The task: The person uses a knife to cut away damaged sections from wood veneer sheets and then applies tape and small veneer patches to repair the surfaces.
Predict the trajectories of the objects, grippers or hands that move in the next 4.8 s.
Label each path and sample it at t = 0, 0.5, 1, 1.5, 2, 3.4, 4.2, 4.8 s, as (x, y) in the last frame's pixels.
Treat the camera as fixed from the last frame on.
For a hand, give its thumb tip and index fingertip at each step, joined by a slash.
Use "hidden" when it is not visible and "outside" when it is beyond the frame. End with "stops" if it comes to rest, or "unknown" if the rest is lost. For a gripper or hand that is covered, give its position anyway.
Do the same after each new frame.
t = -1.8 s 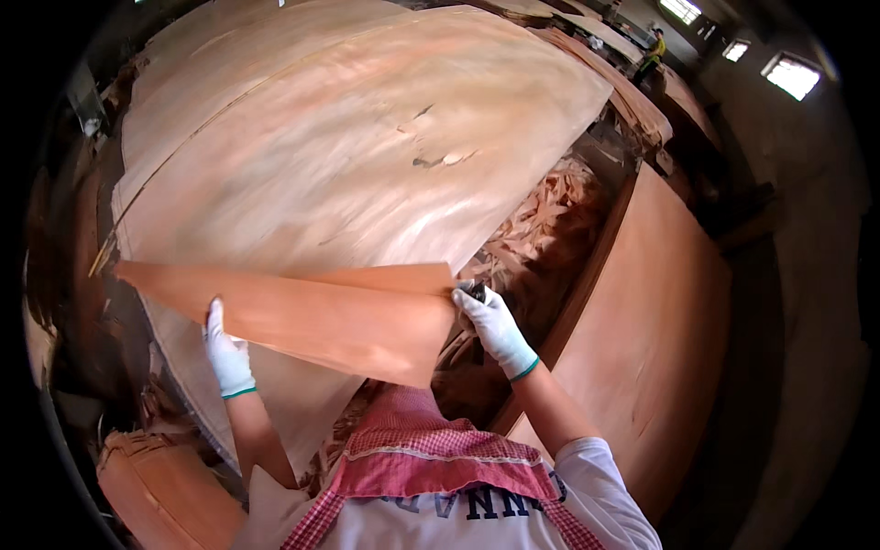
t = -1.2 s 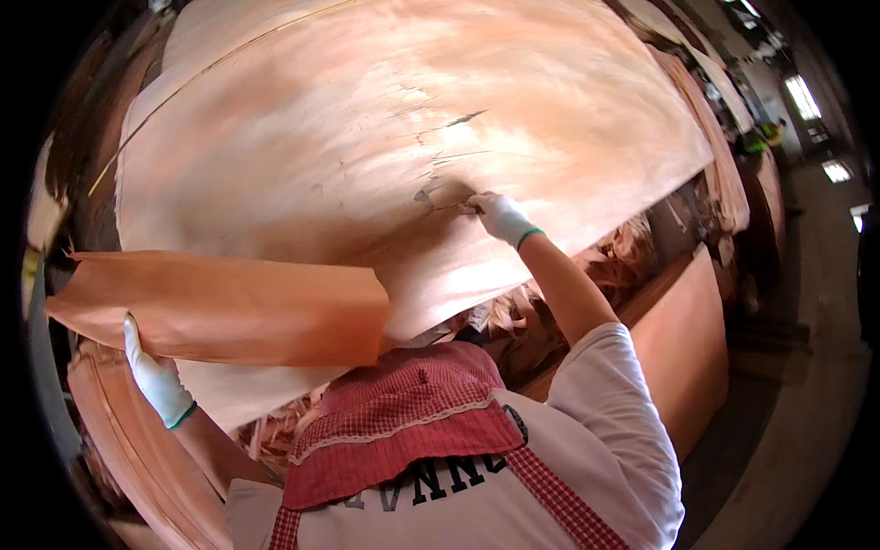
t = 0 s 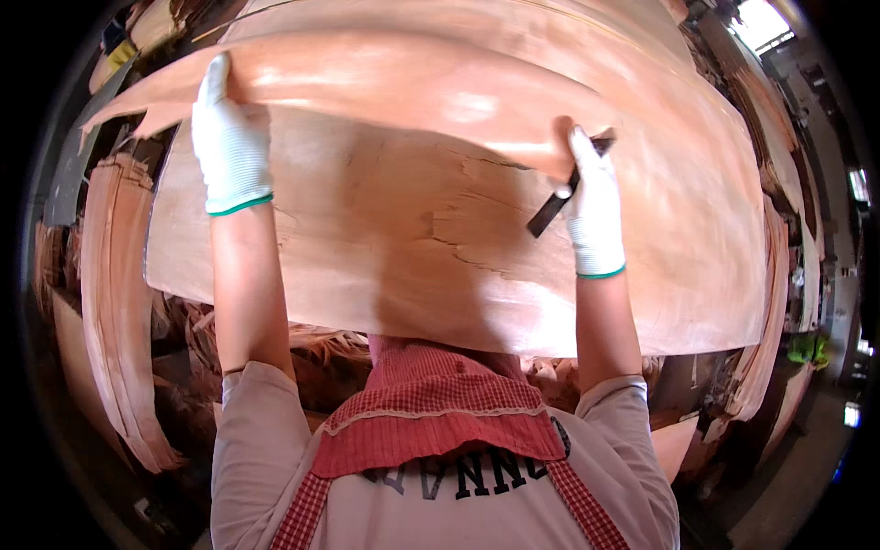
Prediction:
black knife: (554, 205) (622, 256) (638, 223) (535, 224) (386, 215) (578, 218) (553, 239) (550, 239)
reddish veneer patch piece: (385, 85) (445, 148) (443, 201) (447, 196) (434, 206) stops
left hand: (243, 100)/(224, 58) (367, 183)/(370, 180) (406, 262)/(409, 271) (461, 222)/(443, 197) (332, 217)/(321, 197) (460, 207)/(455, 186) (424, 327)/(417, 330) (361, 380)/(355, 382)
right hand: (580, 130)/(563, 135) (617, 201)/(614, 204) (632, 215)/(630, 217) (529, 231)/(529, 224) (395, 225)/(407, 220) (580, 219)/(577, 211) (556, 243)/(557, 233) (551, 244)/(552, 235)

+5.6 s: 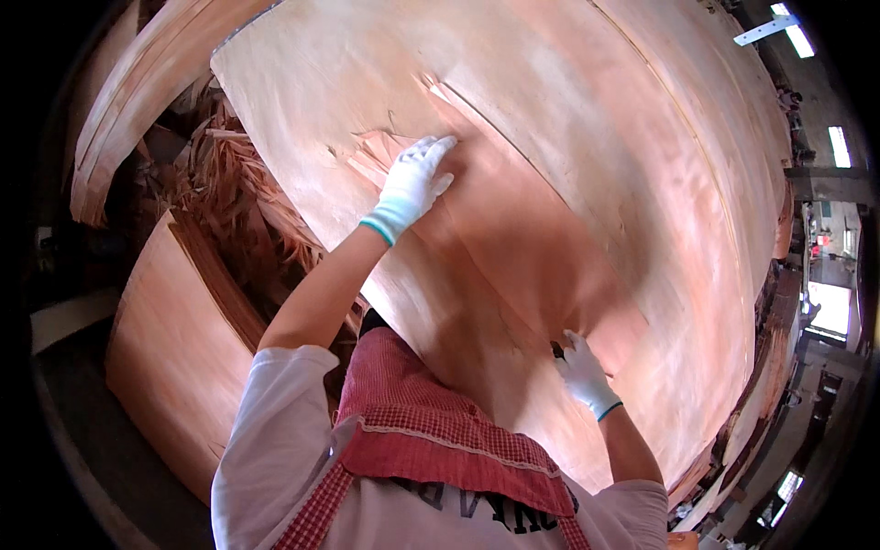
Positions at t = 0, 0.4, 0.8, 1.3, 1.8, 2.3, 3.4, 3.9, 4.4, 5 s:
black knife: (557, 351) (489, 182) (447, 166) (546, 215) (596, 292) (588, 382) (644, 324) (662, 364) (531, 271) (531, 277)
thin veneer offcut strips: hidden hidden hidden hidden hidden hidden hidden (638, 238) (377, 59) (335, 95)
left hand: (447, 174)/(447, 142) (449, 176)/(449, 123) (437, 180)/(450, 145) (455, 159)/(471, 146) (579, 275)/(594, 256) (583, 356)/(600, 341) (587, 360)/(603, 341) (617, 339)/(620, 320) (363, 116)/(349, 110) (342, 139)/(346, 136)
right hand: (560, 358)/(566, 354) (494, 190)/(506, 191) (461, 178)/(467, 173) (554, 228)/(558, 229) (600, 299)/(604, 302) (584, 387)/(588, 393) (631, 324)/(639, 320) (658, 358)/(665, 356) (529, 277)/(541, 278) (527, 280)/(540, 282)

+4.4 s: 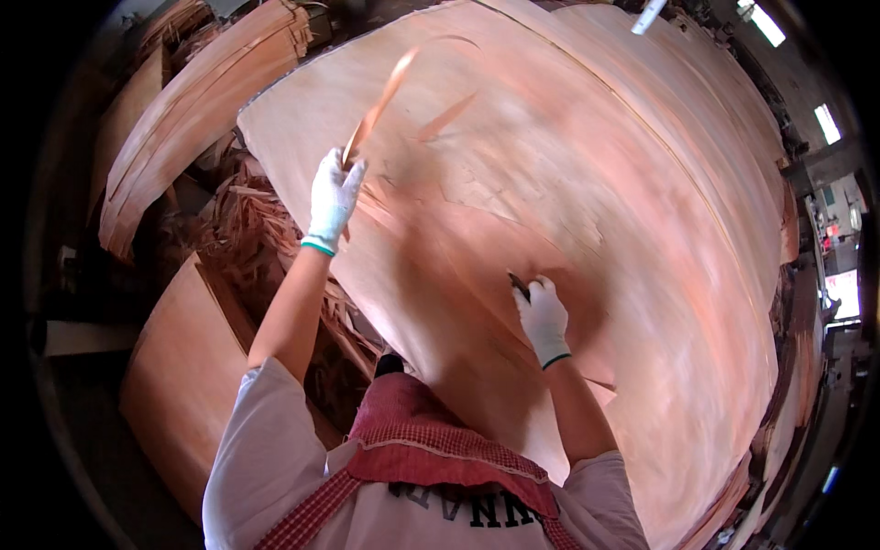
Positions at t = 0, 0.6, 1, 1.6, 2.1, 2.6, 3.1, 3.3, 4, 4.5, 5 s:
black knife: (518, 286) (523, 296) (524, 284) (511, 270) (520, 286) (537, 291) (547, 339) (537, 320) (645, 89) (490, 369) hidden
reddish veneer patch piece: (495, 282) (510, 278) (531, 282) (527, 274) (531, 286) (534, 304) (515, 285) stops
thin veneer offcut strips: (371, 117) (342, 147) (206, 237) (192, 344) hidden hidden hidden hidden hidden hidden hidden
long white tape strip: hidden hidden hidden hidden hidden hidden hidden hidden outside (660, 111) (664, 185)
short white tape end: (648, 16) (648, 16) (648, 16) (648, 16) (648, 16) (648, 16) (648, 16) (648, 16) (530, 173) hidden hidden
left hand: (364, 162)/(353, 159) (349, 181)/(352, 180) (193, 235)/(197, 226) (129, 251)/(130, 249) (280, 173)/(288, 156) (502, 252)/(501, 234) (537, 187)/(533, 174) (643, 20)/outside (504, 184)/(526, 185) unknown
right hand: (517, 290)/(529, 292) (520, 299)/(532, 301) (513, 288)/(522, 282) (504, 288)/(523, 273) (514, 299)/(528, 291) (530, 289)/(534, 298) (580, 315)/(570, 316) (576, 289)/(565, 285) (653, 45)/(645, 58) (480, 356)/(480, 352) (455, 504)/(462, 498)

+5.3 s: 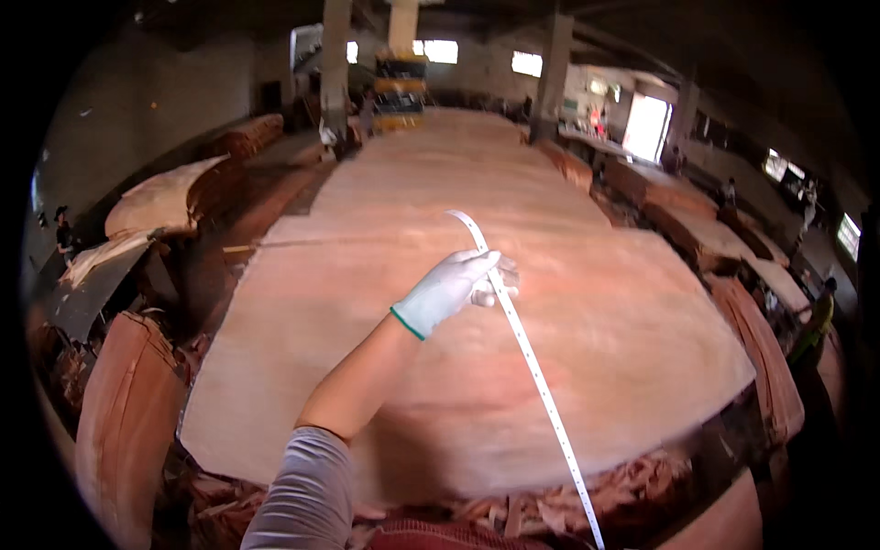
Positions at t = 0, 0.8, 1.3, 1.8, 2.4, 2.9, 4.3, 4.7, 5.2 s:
black knife: hidden (487, 502) (387, 518) (376, 498) (389, 465) (364, 467) (496, 449) (494, 461) (508, 443)
long white tape strip: (536, 374) (453, 490) (337, 482) (342, 457) (360, 460) (340, 455) (483, 408) (482, 438) (492, 440)
left hand: (495, 256)/(509, 269) (435, 463)/(450, 464) (313, 447)/(315, 450) (326, 417)/(317, 404) (342, 454)/(328, 425) (331, 439)/(338, 440) (458, 423)/(465, 417) (459, 425)/(478, 416) (459, 432)/(480, 429)
right hand: (621, 547)/(621, 549) (472, 504)/(475, 508) (380, 522)/(381, 523) (365, 499)/(366, 502) (384, 470)/(390, 470) (351, 468)/(352, 471) (487, 419)/(486, 422) (483, 435)/(484, 441) (503, 441)/(510, 443)

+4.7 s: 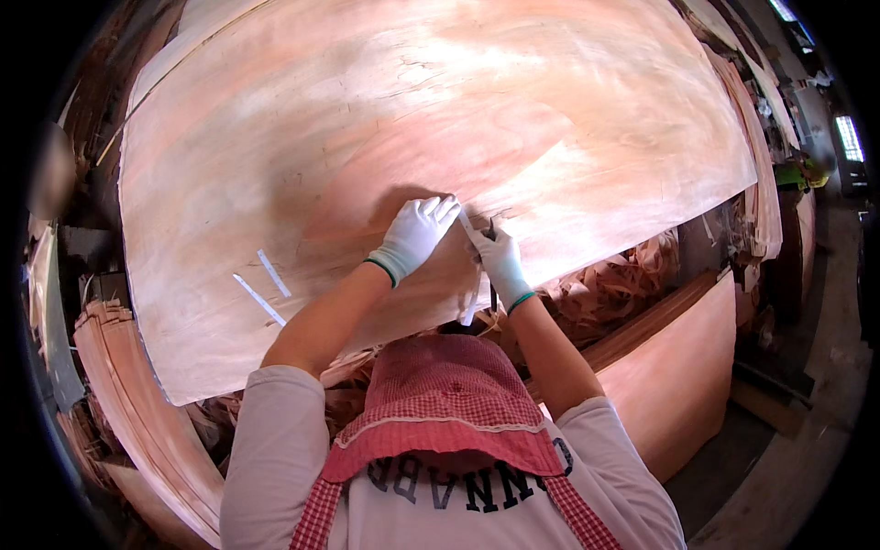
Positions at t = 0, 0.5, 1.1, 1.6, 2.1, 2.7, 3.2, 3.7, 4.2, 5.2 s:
black knife: (492, 268) (507, 238) (530, 267) (401, 299) (394, 249) (419, 249) (482, 238) (578, 241) (511, 201) (495, 187)
long white tape strip: (470, 236) (485, 238) (491, 251) (349, 282) (356, 253) (379, 246) (457, 236) (552, 219) (452, 139) (444, 120)
left hand: (434, 223)/(458, 204) (437, 236)/(465, 223) (473, 266)/(481, 258) (304, 255)/(304, 253) (318, 238)/(296, 219) (320, 246)/(302, 224) (425, 205)/(407, 169) (543, 217)/(549, 207) (403, 76)/(398, 77) (418, 75)/(405, 50)
right hand: (471, 231)/(473, 237) (500, 238)/(510, 238) (509, 273)/(509, 270) (391, 301)/(398, 299) (383, 259)/(389, 260) (405, 257)/(415, 257) (471, 243)/(477, 247) (563, 236)/(563, 231) (497, 198)/(499, 205) (475, 164)/(475, 173)

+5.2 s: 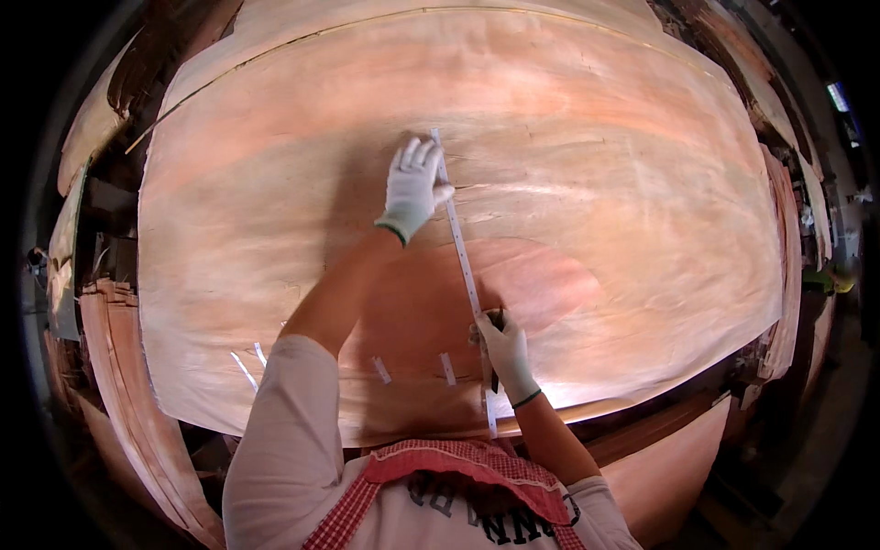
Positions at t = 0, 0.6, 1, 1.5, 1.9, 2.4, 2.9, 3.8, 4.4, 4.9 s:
black knife: (495, 344) (556, 381) (604, 429) (635, 396) (616, 297) (585, 323) (618, 435) (644, 463) (683, 477) (666, 467)
long white tape strip: (462, 254) (570, 313) (557, 434) (625, 381) (598, 285) (588, 306) (616, 405) (633, 431) (652, 442) (655, 457)
left hand: (448, 186)/(439, 151) (468, 276)/(457, 240) (447, 179)/(440, 171) (541, 278)/(547, 269) (582, 302)/(595, 279) (580, 304)/(595, 294) (553, 424)/(576, 402) (558, 433)/(578, 417) (557, 424)/(565, 419) (632, 470)/(650, 442)
right hand: (482, 314)/(479, 321) (573, 332)/(568, 336) (621, 420)/(622, 415) (627, 391)/(629, 388) (602, 293)/(601, 302) (586, 322)/(590, 328) (651, 432)/(644, 430) (680, 459)/(675, 458) (711, 484)/(709, 478) (659, 459)/(667, 458)

